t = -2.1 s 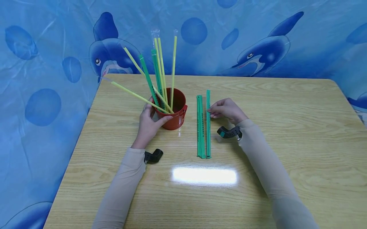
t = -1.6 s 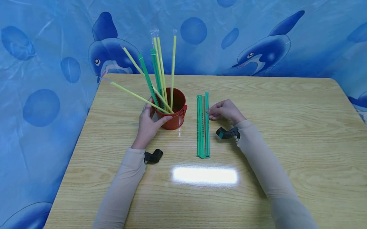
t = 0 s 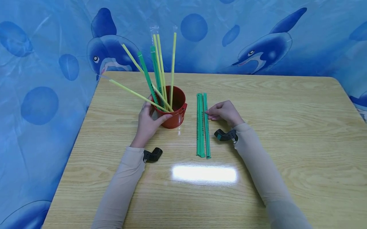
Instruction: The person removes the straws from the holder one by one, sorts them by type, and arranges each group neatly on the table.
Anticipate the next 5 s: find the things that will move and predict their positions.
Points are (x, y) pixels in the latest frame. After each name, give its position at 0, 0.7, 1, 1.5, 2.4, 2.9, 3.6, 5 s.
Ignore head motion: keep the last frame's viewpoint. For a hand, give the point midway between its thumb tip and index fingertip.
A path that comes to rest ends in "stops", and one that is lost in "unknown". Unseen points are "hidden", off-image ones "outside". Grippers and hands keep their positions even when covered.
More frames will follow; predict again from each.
white wireless earbud: hidden hidden hidden hidden (251, 175) (251, 175) (192, 142) (176, 200)
right hand: (210, 112) (211, 117) (211, 118) (211, 119) (212, 114) (205, 114) (196, 145) (161, 77)

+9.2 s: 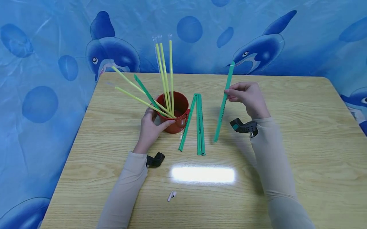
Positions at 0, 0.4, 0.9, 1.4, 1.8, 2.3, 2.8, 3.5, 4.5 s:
green wrapped straw: (224, 102) (212, 115) (206, 122) (205, 124) (203, 124) (203, 124) (201, 129) stops
right hand: (228, 90) (216, 102) (208, 109) (206, 112) (206, 113) (207, 112) (199, 123) (172, 103) (150, 88)

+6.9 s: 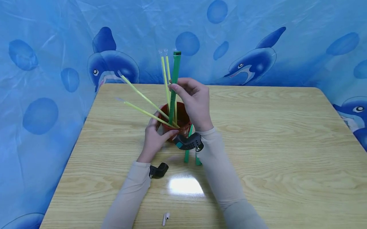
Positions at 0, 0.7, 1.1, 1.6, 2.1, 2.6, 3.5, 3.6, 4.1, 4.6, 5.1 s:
green wrapped straw: (174, 88) (194, 79) (207, 78) (225, 88) (227, 107) (230, 118) (218, 128) (216, 129) (211, 132) (208, 134) (207, 135)
right hand: (175, 84) (195, 75) (209, 74) (228, 82) (230, 95) (232, 104) (217, 113) (215, 113) (211, 117) (208, 119) (207, 120)

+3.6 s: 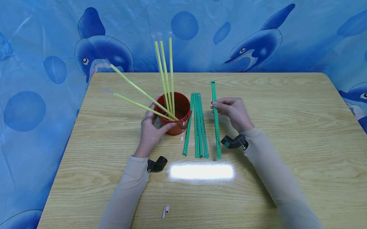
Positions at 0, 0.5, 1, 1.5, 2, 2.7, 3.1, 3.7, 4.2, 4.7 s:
green wrapped straw: (216, 121) (211, 123) (208, 125) stops
right hand: (215, 103) (210, 107) (207, 110) (207, 111) (208, 112) (209, 113) (210, 113) (211, 111) (207, 104) (197, 94)

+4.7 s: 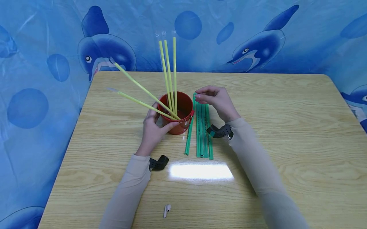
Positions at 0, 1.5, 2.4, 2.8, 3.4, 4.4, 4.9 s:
yellow wrapped straw: (175, 76) (174, 77) (187, 72) (198, 69) (227, 67) (264, 65) (268, 67)
right hand: (199, 94) (174, 83) (186, 79) (196, 74) (219, 77) (252, 70) (256, 75)

